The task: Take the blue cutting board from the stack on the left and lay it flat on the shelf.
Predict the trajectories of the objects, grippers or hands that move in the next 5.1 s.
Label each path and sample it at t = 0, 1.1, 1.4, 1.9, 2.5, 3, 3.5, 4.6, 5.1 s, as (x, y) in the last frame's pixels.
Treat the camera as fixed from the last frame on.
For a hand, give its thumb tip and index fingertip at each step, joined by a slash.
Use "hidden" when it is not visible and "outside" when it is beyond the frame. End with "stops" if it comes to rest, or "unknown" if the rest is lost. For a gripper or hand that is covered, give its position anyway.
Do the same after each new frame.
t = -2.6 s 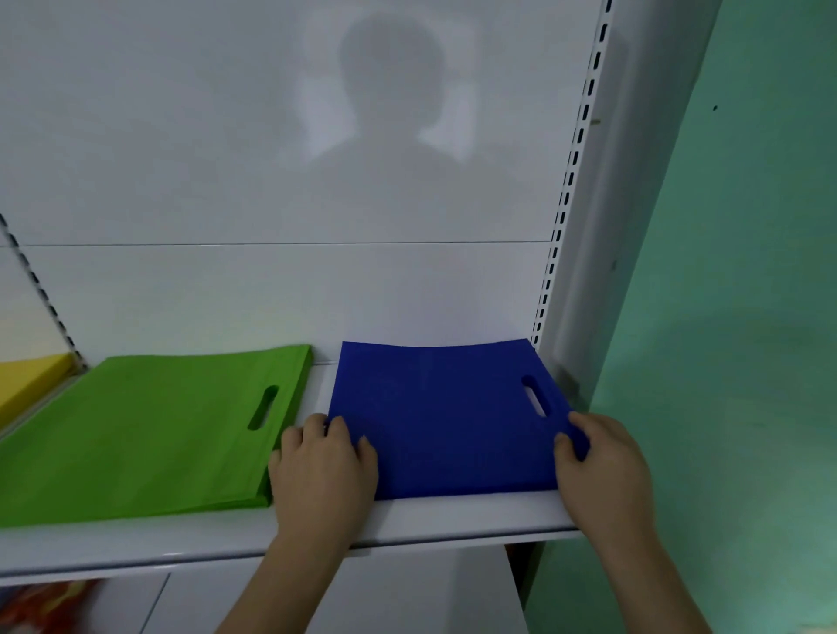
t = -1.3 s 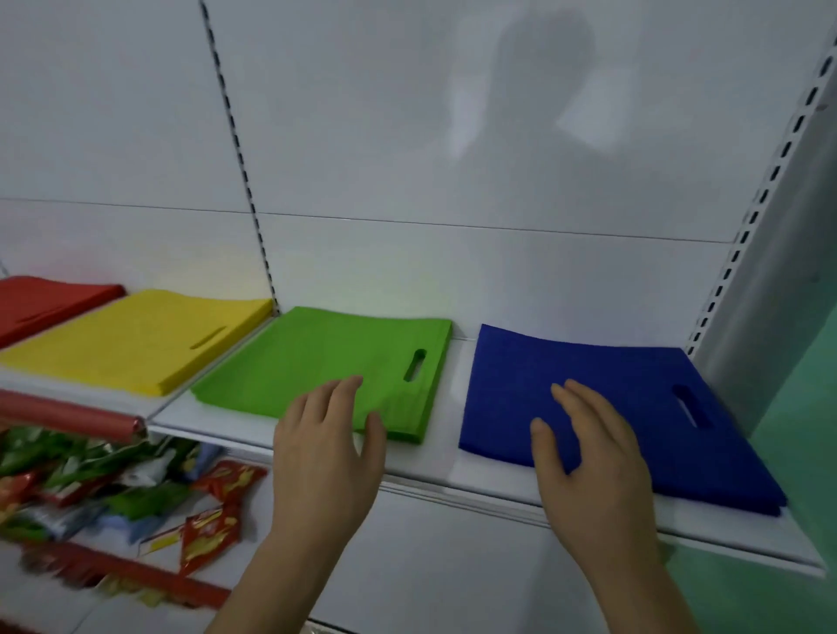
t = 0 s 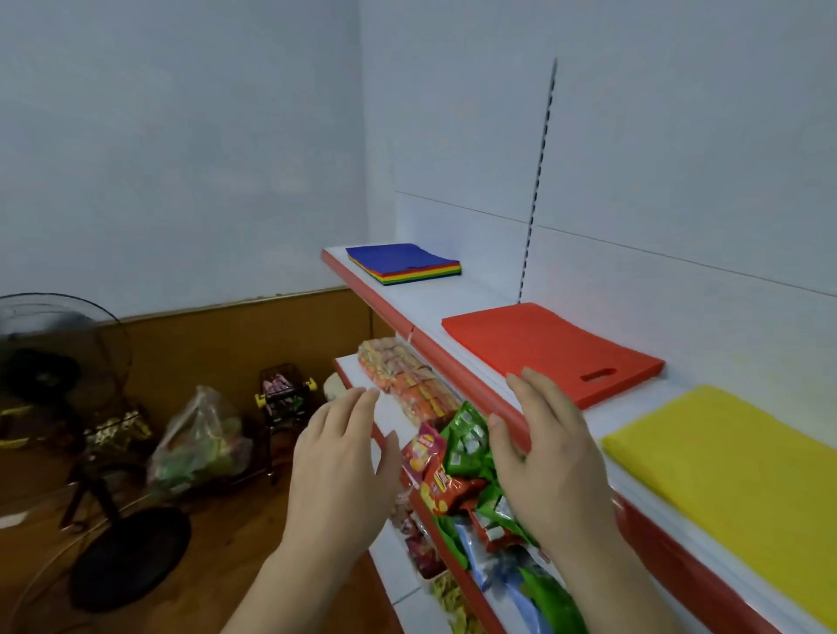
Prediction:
blue flat bag-like board with handle slot: (402, 258) (402, 258) (402, 258) (398, 266) (401, 266) (402, 235) (415, 244) (425, 444) outside
left hand: (396, 431)/(376, 386) (308, 269)/(305, 254) (337, 253)/(336, 245) (368, 254)/(363, 250) (370, 242)/(364, 250) (358, 221)/(365, 209) (368, 237)/(373, 225) (388, 347)/(406, 330) (590, 630)/(673, 631)
right hand: (494, 419)/(507, 378) (350, 269)/(362, 256) (375, 256)/(388, 245) (394, 260)/(413, 258) (399, 265)/(398, 270) (385, 240)/(395, 231) (383, 253)/(393, 241) (260, 464)/(262, 458) unknown

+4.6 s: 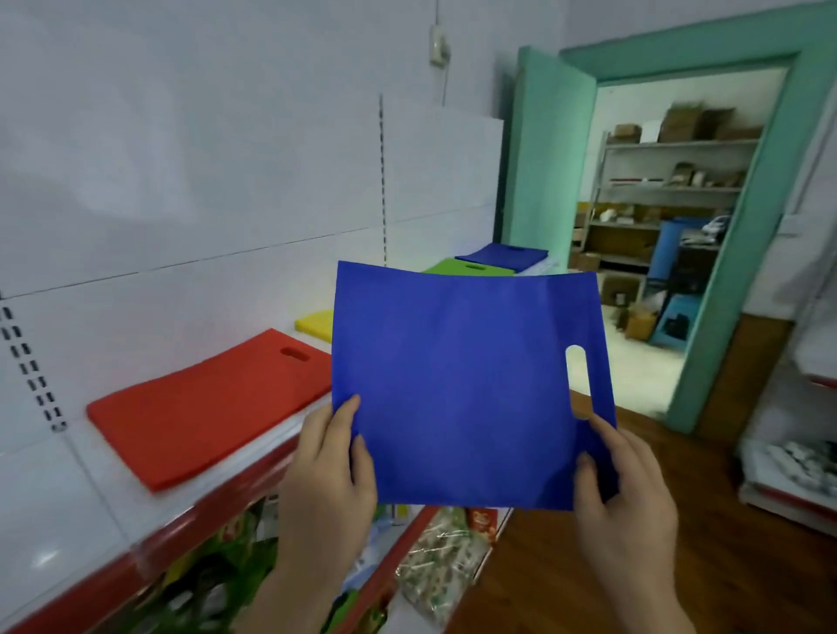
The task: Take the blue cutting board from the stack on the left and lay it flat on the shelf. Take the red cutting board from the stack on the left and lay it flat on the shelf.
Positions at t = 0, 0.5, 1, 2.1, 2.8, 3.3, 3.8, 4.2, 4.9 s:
blue flat bag-like board with handle slot: (471, 387) (591, 326) (633, 295) (503, 263) (481, 282) (480, 282) (479, 276) (479, 276) hidden
left hand: (359, 443)/(356, 402) (519, 328)/(515, 306) (579, 294)/(576, 278) (506, 263)/(495, 254) (502, 273)/(503, 275) (501, 268)/(498, 270) (519, 266)/(508, 256) (531, 284)/(518, 275) (486, 380)/(466, 378)
right hand: (580, 454)/(590, 410) (671, 362)/(676, 334) (699, 314)/(705, 296) (558, 244)/(553, 238) (531, 252)/(527, 252) (531, 251)/(526, 248) (530, 246)/(521, 240) (532, 255)/(517, 246) (456, 331)/(431, 316)

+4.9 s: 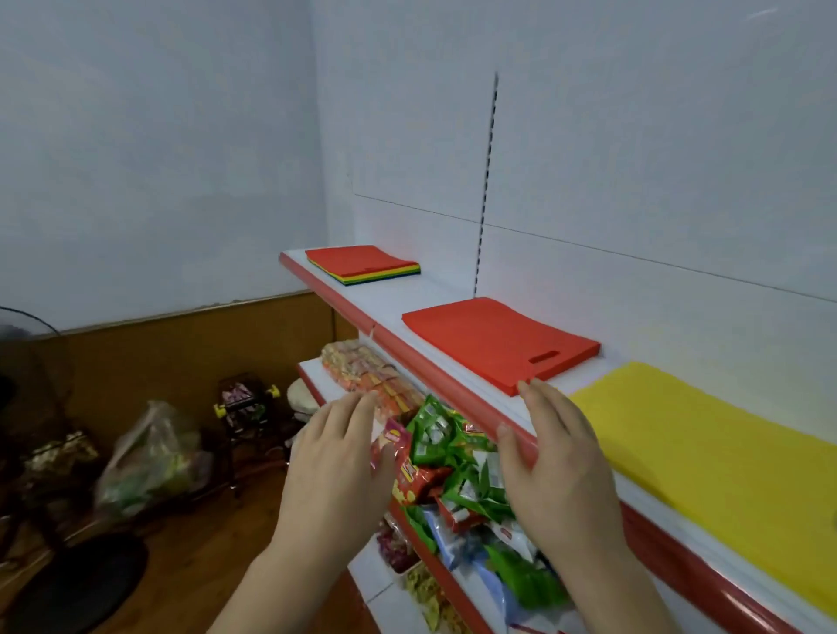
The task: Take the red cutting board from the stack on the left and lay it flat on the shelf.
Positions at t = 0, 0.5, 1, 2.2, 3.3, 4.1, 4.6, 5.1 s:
red flat bag-like board with handle slot: (360, 260) (360, 260) (360, 260) (357, 267) (370, 244) (453, 291) (494, 344) (497, 350)
left hand: (396, 443)/(374, 391) (295, 318)/(286, 289) (278, 270)/(276, 254) (333, 252)/(329, 250) (329, 234)/(341, 231) (392, 277)/(404, 264) (429, 323)/(433, 312) (439, 324)/(431, 325)
right hand: (505, 427)/(521, 386) (364, 317)/(373, 297) (330, 274)/(343, 260) (359, 267)/(374, 274) (357, 262)/(365, 251) (449, 311)/(462, 304) (520, 361)/(537, 357) (525, 365)/(529, 374)

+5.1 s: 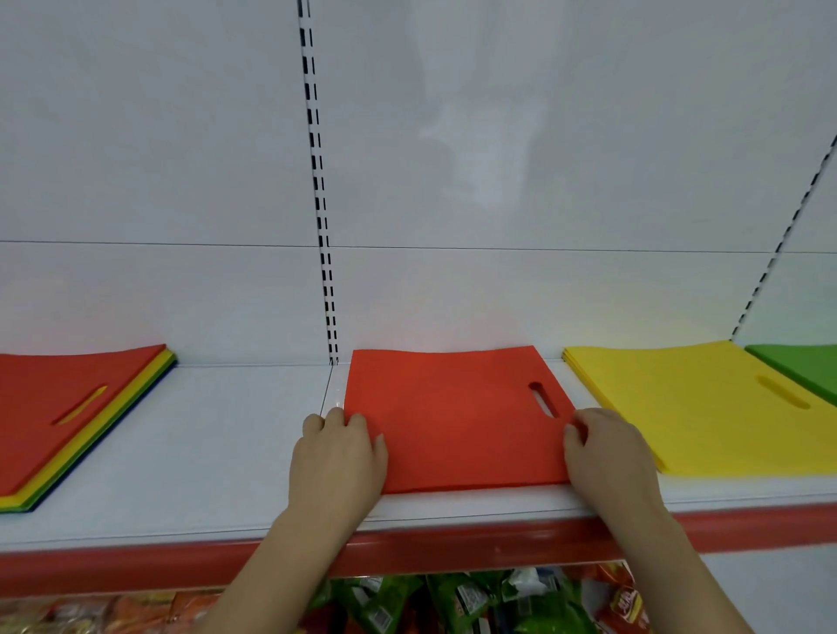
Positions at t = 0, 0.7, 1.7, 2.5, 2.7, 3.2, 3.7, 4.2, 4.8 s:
red flat bag-like board with handle slot: (39, 412) (39, 412) (132, 416) (128, 415) (120, 387) (194, 383) (362, 390) (462, 386) (451, 413)
left hand: (377, 440)/(359, 450) (323, 427)/(310, 401) outside outside outside outside (118, 430)/(134, 387) (346, 436)/(333, 392) (384, 438)/(354, 419)
right hand: (574, 425)/(574, 430) (484, 420)/(495, 393) (15, 424)/(78, 413) (66, 417)/(68, 437) (20, 401)/(30, 405) (91, 454)/(104, 415) (397, 475)/(401, 442) (590, 424)/(597, 391) (550, 426)/(570, 410)

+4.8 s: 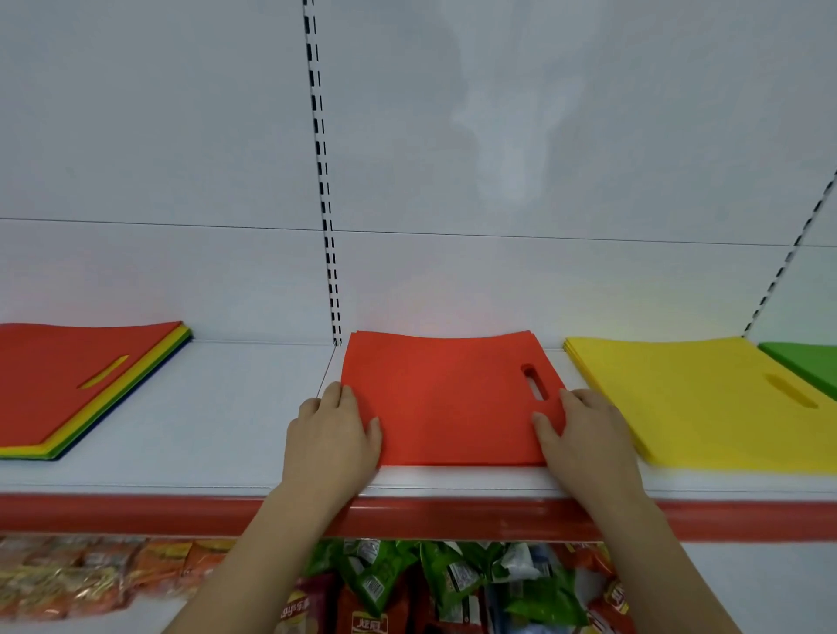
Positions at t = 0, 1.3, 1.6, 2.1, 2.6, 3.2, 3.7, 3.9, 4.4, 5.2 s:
red flat bag-like board with handle slot: (450, 397) (493, 389) (493, 389) (493, 389) (493, 389) (493, 389) (493, 389) (493, 389) hidden hidden
red flat bag-like board with handle slot: (47, 379) (47, 379) (47, 379) (92, 386) (89, 383) (133, 340) (275, 351) (353, 366) (465, 363) (449, 397)
left hand: (375, 414)/(349, 395) (86, 416)/(88, 389) outside outside outside outside (51, 380)/(70, 345) (152, 383)/(168, 352) (337, 404)/(332, 367) (380, 403)/(355, 393)
right hand: (539, 411)/(562, 397) (242, 405)/(268, 377) (79, 397)/(125, 369) (48, 392)/(108, 393) (92, 381)/(91, 395) (109, 400)/(112, 361) (274, 460)/(289, 403) (400, 473)/(410, 430) (596, 425)/(594, 389) (559, 411)/(564, 395)

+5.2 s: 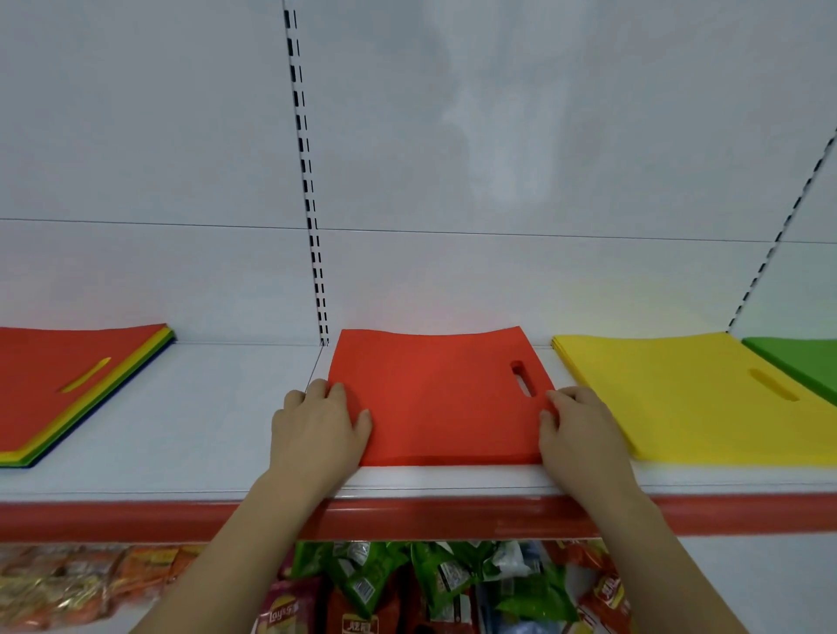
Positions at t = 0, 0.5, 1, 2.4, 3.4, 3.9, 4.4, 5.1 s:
red flat bag-like board with handle slot: (438, 396) (441, 395) (462, 389) (462, 389) (462, 389) (462, 389) hidden hidden
red flat bag-like board with handle slot: (39, 383) (39, 383) (39, 383) (116, 393) (194, 340) (310, 350) (436, 356) (450, 399)
left hand: (366, 403)/(341, 393) (357, 391)/(334, 375) (184, 393)/(187, 374) outside outside (67, 359)/(87, 331) (272, 371)/(281, 344) (353, 399)/(339, 404)
right hand: (546, 408)/(551, 392) (544, 393)/(555, 378) (365, 394)/(381, 364) (60, 382)/(74, 391) (118, 386)/(128, 349) (303, 410)/(315, 369) (537, 394)/(538, 362) (552, 392)/(552, 379)

